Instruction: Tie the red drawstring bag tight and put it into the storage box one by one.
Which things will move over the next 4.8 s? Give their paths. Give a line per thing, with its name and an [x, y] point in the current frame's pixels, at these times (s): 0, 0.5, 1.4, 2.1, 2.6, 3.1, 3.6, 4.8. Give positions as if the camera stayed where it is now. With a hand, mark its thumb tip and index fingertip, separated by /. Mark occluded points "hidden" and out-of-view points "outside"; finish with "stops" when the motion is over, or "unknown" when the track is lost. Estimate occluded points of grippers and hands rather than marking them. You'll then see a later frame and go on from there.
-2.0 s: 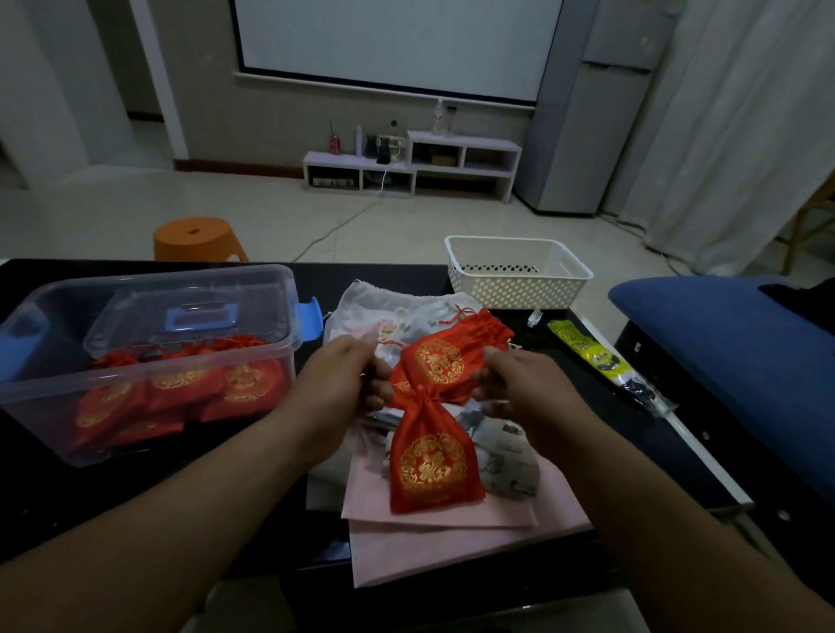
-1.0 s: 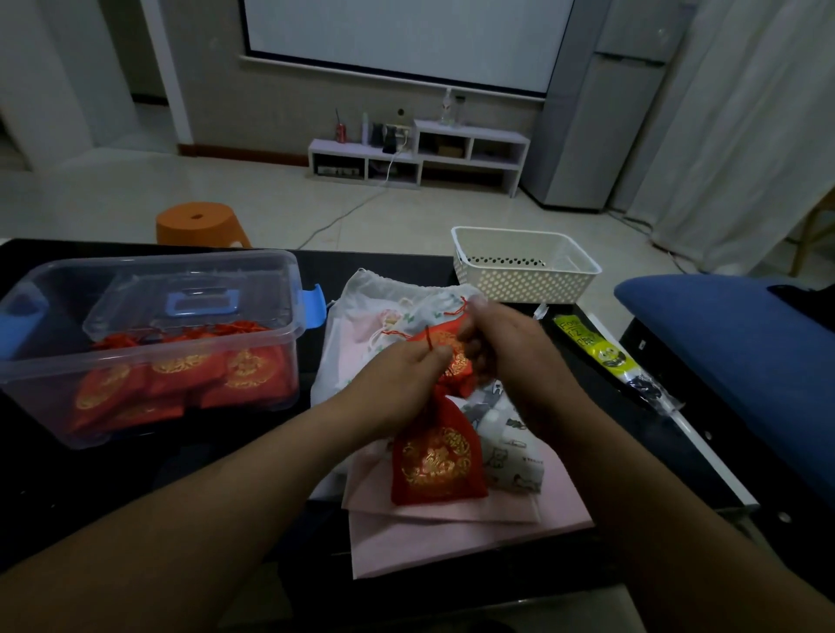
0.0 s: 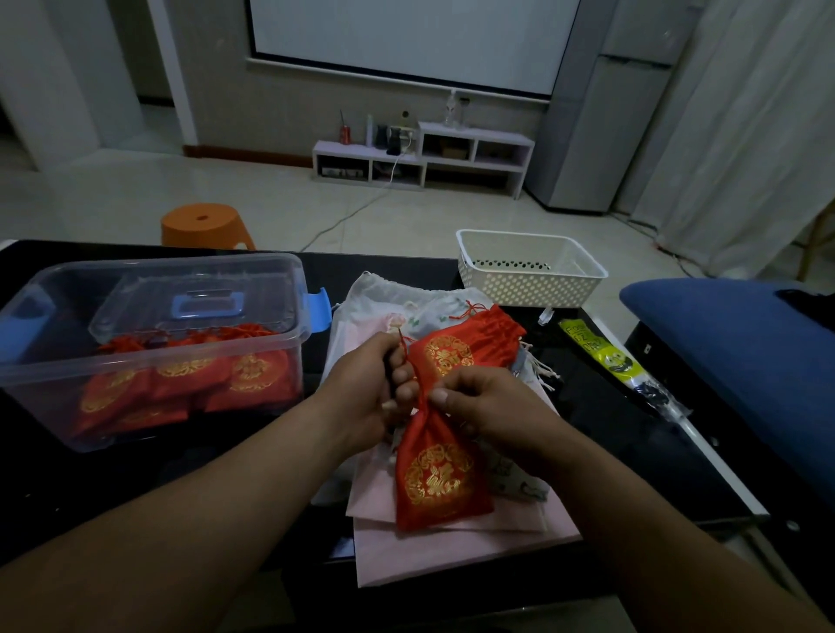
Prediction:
left hand: [401, 341]/[395, 363] [442, 410]/[417, 414] [416, 416]/[409, 414] [451, 323]/[455, 293] [425, 396]/[429, 391] [420, 394]/[416, 399] [424, 391]/[413, 399] [426, 407]/[418, 405]

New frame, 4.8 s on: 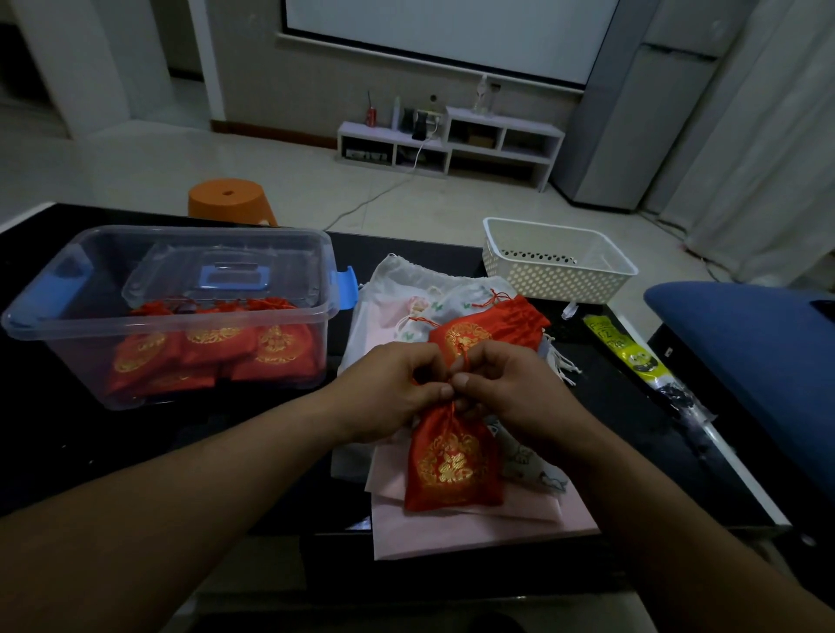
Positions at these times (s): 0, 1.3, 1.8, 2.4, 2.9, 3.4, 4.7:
red drawstring bag with gold emblem: [453, 458] [460, 437] [461, 430] [416, 357] [237, 200] hidden [187, 332]
left hand: [449, 390]/[442, 388] [443, 374]/[437, 383] [439, 353]/[431, 371] [410, 291]/[416, 307] [137, 165]/[147, 167] [113, 176]/[121, 172] [461, 343]/[446, 331]
right hand: [459, 381]/[456, 378] [476, 365]/[473, 372] [478, 356]/[477, 361] [426, 315]/[416, 339] [264, 192]/[264, 212] [228, 220]/[242, 248] [503, 340]/[514, 344]

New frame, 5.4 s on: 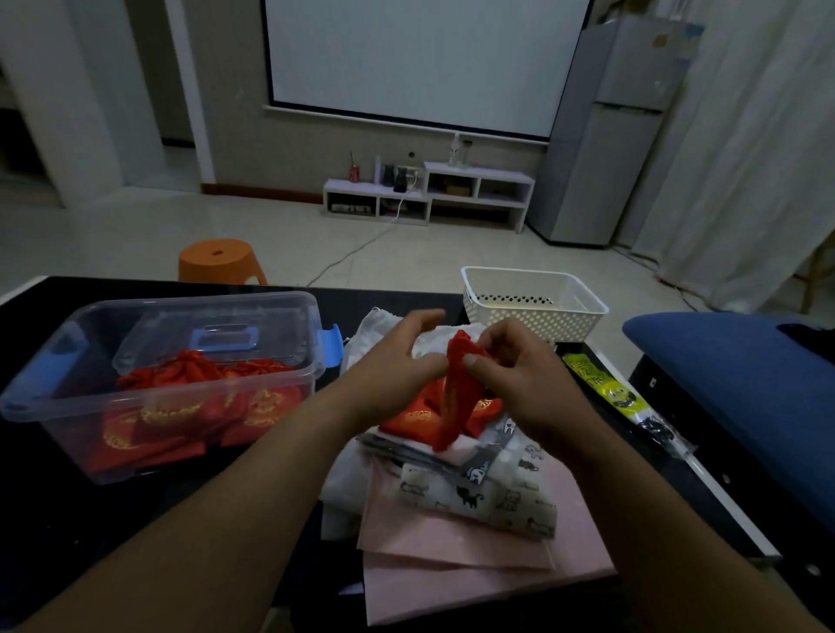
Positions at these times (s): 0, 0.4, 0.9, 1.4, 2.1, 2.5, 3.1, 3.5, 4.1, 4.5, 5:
red drawstring bag with gold emblem: [458, 388] [442, 455] [436, 451] [435, 449] [437, 446] [440, 452] [444, 458] [439, 454] [436, 465] [441, 461] [421, 471]
left hand: [451, 354]/[447, 308] [438, 404]/[451, 400] [413, 391]/[418, 392] [403, 375]/[395, 404] [386, 368]/[384, 389] [383, 383]/[384, 407] [480, 355]/[452, 377] [472, 344]/[463, 383] [452, 352]/[446, 389] [457, 376]/[450, 409] [450, 348]/[438, 378]
right hand: [467, 357]/[477, 355] [464, 403]/[462, 390] [467, 400]/[476, 414] [490, 373]/[494, 408] [521, 373]/[535, 410] [531, 389]/[534, 417] [473, 324]/[481, 371] [483, 341]/[473, 357] [454, 402]/[457, 410] [460, 407]/[461, 410] [449, 412]/[443, 413]

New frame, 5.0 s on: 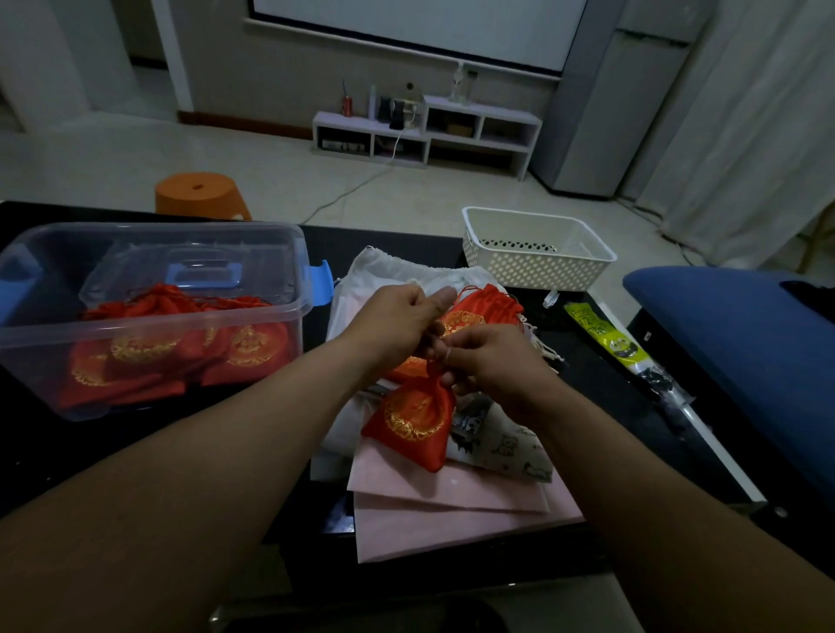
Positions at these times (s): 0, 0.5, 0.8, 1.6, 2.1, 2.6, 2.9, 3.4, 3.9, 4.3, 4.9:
red drawstring bag with gold emblem: [415, 415] [403, 432] [400, 436] [410, 428] [408, 429] [415, 432] [423, 423] [430, 413] [436, 408] [434, 417] [434, 403]
left hand: [451, 287]/[436, 321] [452, 279]/[441, 308] [456, 276]/[449, 314] [432, 341]/[420, 360] [432, 356]/[425, 360] [432, 358]/[419, 362] [424, 351]/[439, 350] [439, 337]/[419, 347] [429, 334]/[419, 345] [442, 339]/[453, 338] [416, 340]/[406, 350]
right hand: [446, 356]/[440, 357] [432, 363]/[427, 364] [430, 362]/[428, 370] [441, 354]/[436, 354] [442, 354]/[435, 352] [446, 351]/[440, 351] [436, 343]/[431, 347] [445, 333]/[436, 333] [462, 327]/[456, 330] [453, 329]/[449, 329] [462, 330]/[456, 335]

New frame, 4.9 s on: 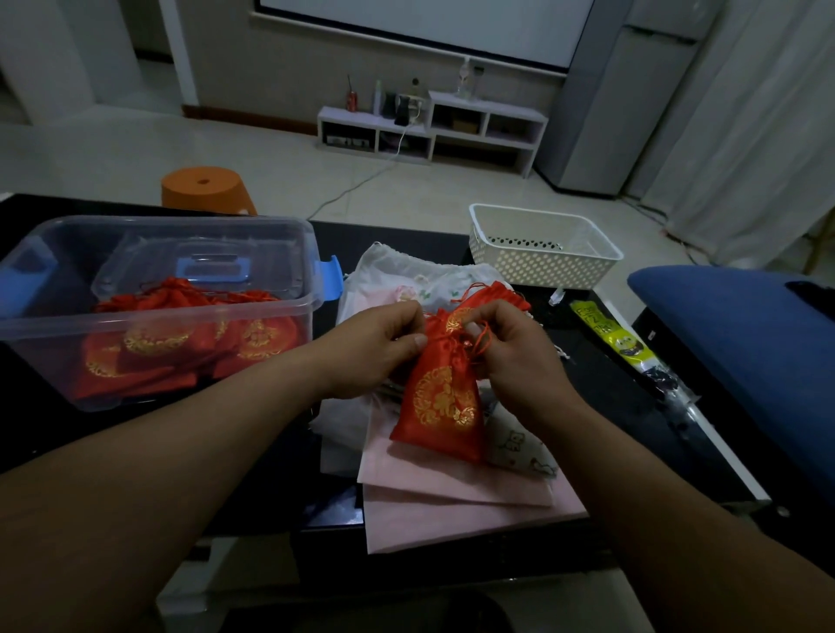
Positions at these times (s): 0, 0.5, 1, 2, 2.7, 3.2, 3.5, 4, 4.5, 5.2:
red drawstring bag with gold emblem: [441, 398] [441, 387] [436, 333] [270, 320] stops
red drawstring bag with gold emblem: [472, 307] [472, 307] [472, 307] [472, 307] [476, 325] [470, 326] [467, 313] [448, 362] [445, 427] [445, 428]
left hand: [425, 336]/[415, 345] [428, 326]/[422, 343] [427, 286]/[432, 280] [213, 218]/[195, 208] [443, 342]/[441, 339] [456, 370]/[448, 371] [455, 269]/[444, 296] [443, 320]/[452, 305] [416, 359]/[415, 371] [417, 363]/[412, 375]
right hand: [470, 326]/[465, 330] [477, 319]/[470, 326] [461, 293]/[439, 320] [307, 229]/[326, 214] [520, 329]/[508, 340] [493, 326]/[491, 338] [497, 293]/[482, 293] [477, 305]/[456, 314] [470, 351]/[462, 357] [493, 330]/[480, 344]

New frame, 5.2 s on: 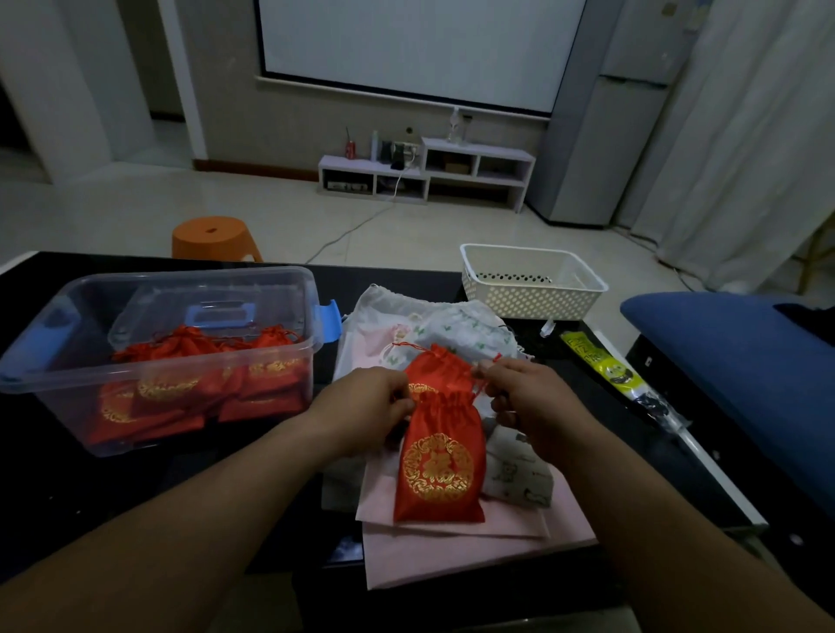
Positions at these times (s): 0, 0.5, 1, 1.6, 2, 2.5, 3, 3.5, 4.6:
left hand: [412, 399]/[408, 411] [395, 367]/[395, 401] [381, 375]/[383, 393] [406, 370]/[391, 389] [484, 365]/[484, 365] [458, 343]/[454, 362] [450, 359]/[450, 382] [443, 330]/[439, 355] [435, 390]/[439, 392]
right hand: [482, 365]/[471, 379] [506, 378]/[499, 397] [523, 390]/[534, 417] [548, 371]/[555, 404] [473, 329]/[495, 356] [466, 386]/[464, 393] [462, 398]/[464, 397] [442, 406]/[435, 408] [454, 398]/[450, 400]

